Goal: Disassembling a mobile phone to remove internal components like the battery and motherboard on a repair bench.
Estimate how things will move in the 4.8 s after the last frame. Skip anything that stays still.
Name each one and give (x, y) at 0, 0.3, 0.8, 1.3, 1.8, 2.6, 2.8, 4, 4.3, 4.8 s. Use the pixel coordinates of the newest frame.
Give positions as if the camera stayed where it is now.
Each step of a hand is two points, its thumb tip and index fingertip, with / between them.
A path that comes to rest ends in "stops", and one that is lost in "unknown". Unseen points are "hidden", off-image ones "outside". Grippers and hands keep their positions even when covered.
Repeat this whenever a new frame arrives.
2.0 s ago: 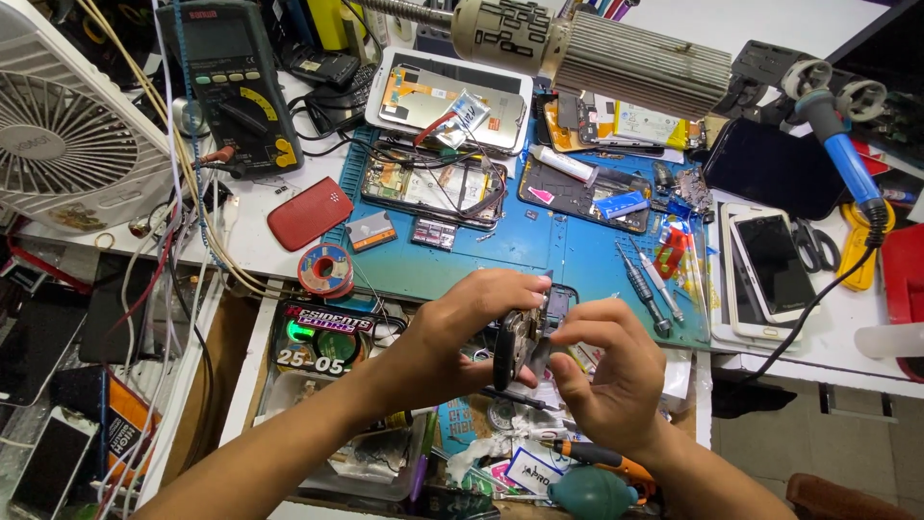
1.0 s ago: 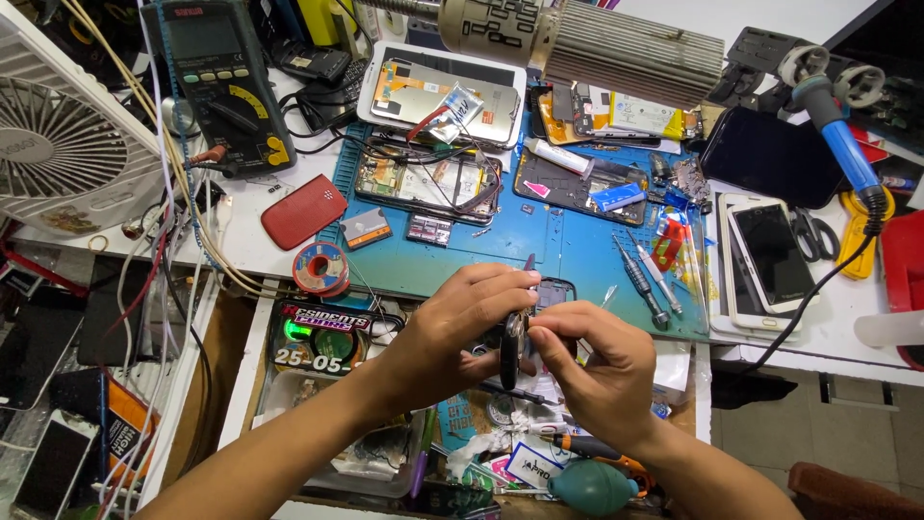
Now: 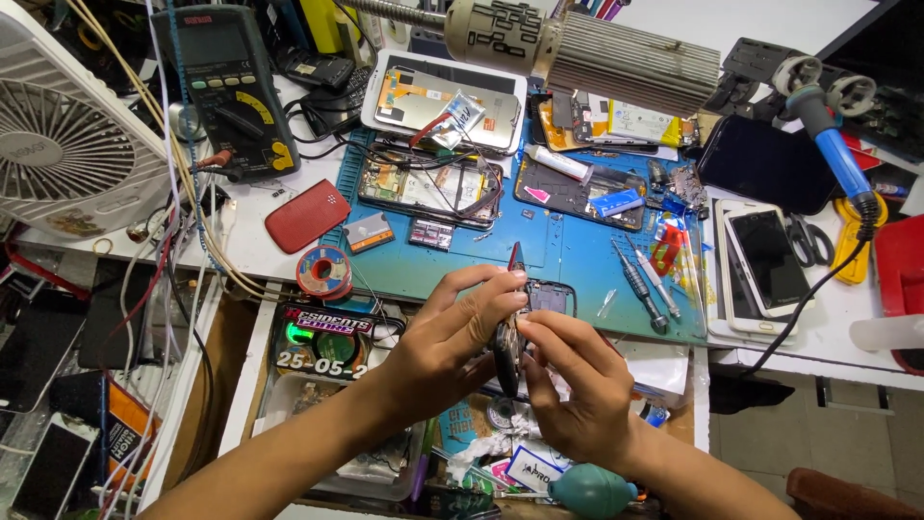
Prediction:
red and black slider phone: (508, 329) (506, 326) (518, 305) (498, 302) (490, 306) (483, 305) (481, 305) (510, 330) (501, 296) (511, 302)
left hand: (519, 350)/(516, 296) (521, 349)/(512, 296) (513, 321)/(517, 247) (500, 293)/(504, 270) (498, 297)/(505, 276) (469, 289)/(479, 242) (478, 286)/(475, 239) (536, 372)/(511, 254) (474, 291)/(477, 235) (469, 280)/(496, 259)
right hand: (536, 358)/(526, 326) (540, 365)/(523, 323) (558, 319)/(560, 270) (519, 331)/(521, 274) (507, 342)/(521, 279) (510, 346)/(506, 304) (521, 337)/(511, 310) (526, 330)/(547, 263) (554, 320)/(540, 291) (571, 335)/(550, 313)

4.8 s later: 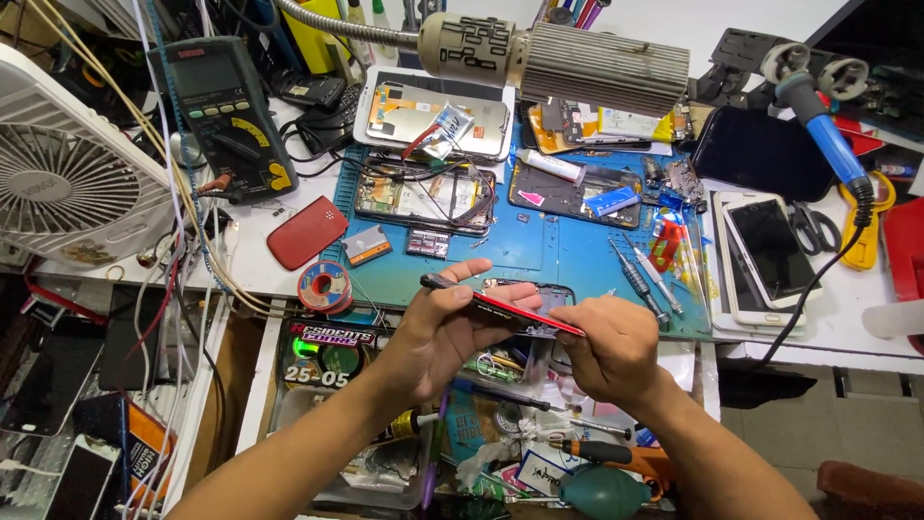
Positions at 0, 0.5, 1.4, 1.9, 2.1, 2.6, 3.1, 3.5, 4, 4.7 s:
red and black slider phone: (505, 308) (510, 311) (501, 297) (530, 314) (523, 304) (523, 309) (521, 294) (495, 291) (451, 244) (435, 233)
black plastic phone midframe: (549, 300) (549, 300) (549, 300) (549, 300) (549, 300) (549, 300) (549, 300) (549, 300) (504, 354) (508, 360)
left hand: (461, 289)/(489, 266) (466, 284)/(497, 284) (464, 271)/(490, 278) (513, 356)/(509, 280) (518, 348)/(507, 281) (525, 352)/(518, 299) (516, 340)/(501, 272) (462, 270)/(520, 301) (417, 240)/(477, 250) (399, 230)/(457, 234)
right hand: (566, 339)/(546, 317) (562, 339)/(552, 343) (563, 319)/(548, 333) (577, 278)/(579, 333) (580, 282)/(557, 323) (581, 286)/(554, 329) (587, 307)/(543, 311) (563, 304)/(537, 302) (512, 414)/(521, 410) (519, 390)/(546, 352)

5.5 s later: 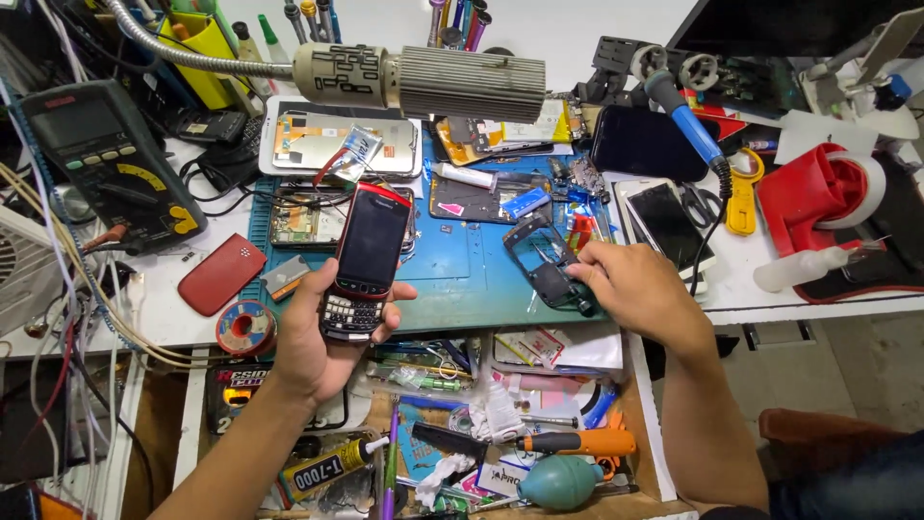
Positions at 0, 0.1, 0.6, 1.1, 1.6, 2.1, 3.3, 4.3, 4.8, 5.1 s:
red and black slider phone: (365, 263) (371, 264) (399, 285) (407, 274) (415, 282) (422, 286) (425, 282) (414, 275) (401, 283) (402, 283)
black plastic phone midframe: (546, 263) (550, 262) (525, 243) stops
left hand: (329, 262)/(392, 258) (334, 262)/(399, 258) (351, 272)/(430, 293) (430, 327)/(398, 257) (440, 325)/(397, 268) (440, 327)/(399, 271) (433, 320)/(399, 261) (400, 313)/(386, 247) stops
right hand: (571, 268)/(581, 281) (575, 262)/(582, 271) (467, 286)/(467, 291) (424, 302)/(412, 273) (439, 301)/(416, 273) (451, 296)/(427, 295) (472, 261)/(447, 242) (476, 266)/(455, 247) (453, 290)/(428, 266) (452, 289)/(427, 267)

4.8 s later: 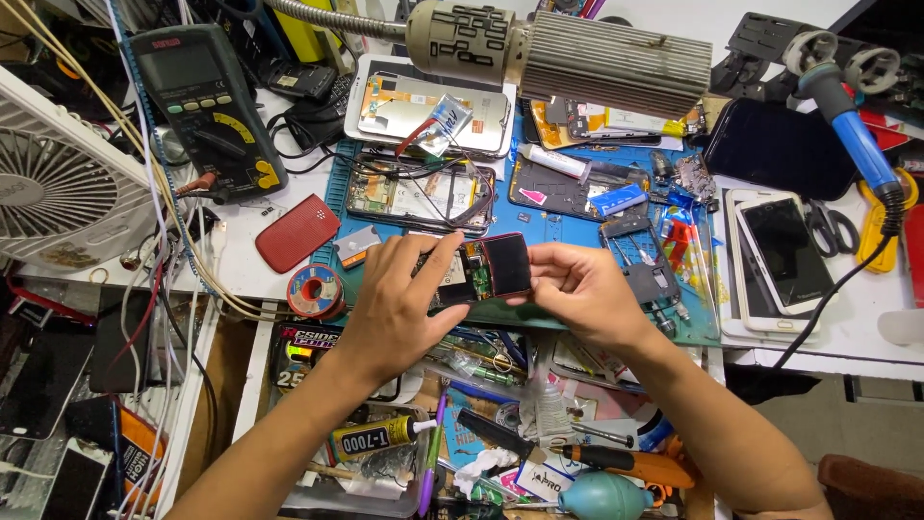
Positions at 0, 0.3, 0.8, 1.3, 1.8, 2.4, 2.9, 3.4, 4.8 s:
red and black slider phone: (474, 272) (474, 273) (486, 283) (492, 267) (503, 273) (504, 262) (509, 242) (502, 253) (492, 257)
left hand: (461, 301)/(462, 237) (466, 302)/(463, 240) (459, 286)/(494, 269) (459, 286)/(463, 247) (468, 298)/(472, 268) (438, 276)/(449, 256) (415, 259)/(433, 227) (420, 255)/(434, 236) (421, 249)/(421, 218)
right hand: (526, 288)/(503, 258) (526, 287)/(503, 258) (512, 296)/(493, 272) (533, 259)/(526, 254) (546, 255)/(538, 255) (561, 246)/(555, 232) (565, 231)/(559, 219) (551, 240)/(548, 223) (540, 249)/(539, 230)

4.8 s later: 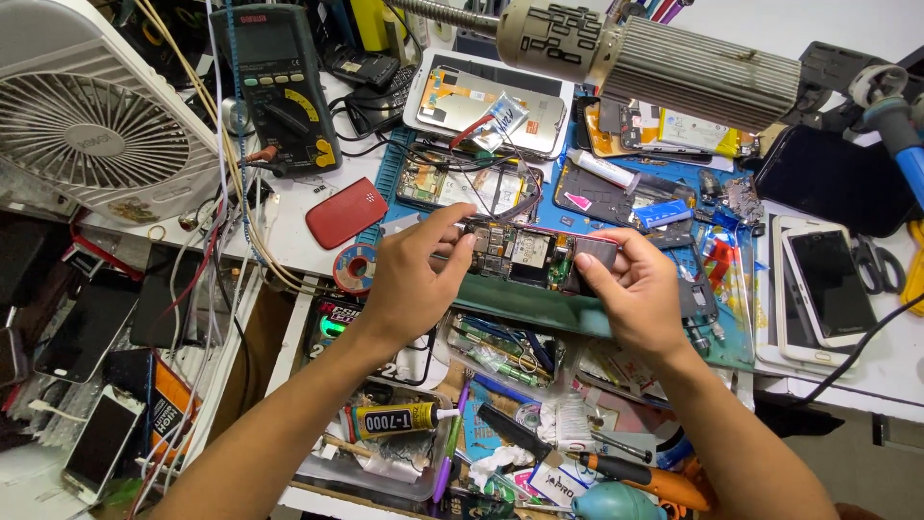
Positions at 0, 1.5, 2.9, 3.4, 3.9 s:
red and black slider phone: (537, 256) (544, 253) (524, 258) (533, 308) (529, 313)
left hand: (471, 240)/(474, 211) (486, 271)/(500, 227) (497, 257)/(494, 218) (530, 305)/(531, 270) (542, 328)/(540, 291)
right hand: (584, 253)/(584, 235) (593, 250)/(592, 230) (561, 279)/(574, 261) (561, 283)/(555, 280) (551, 294)/(549, 285)

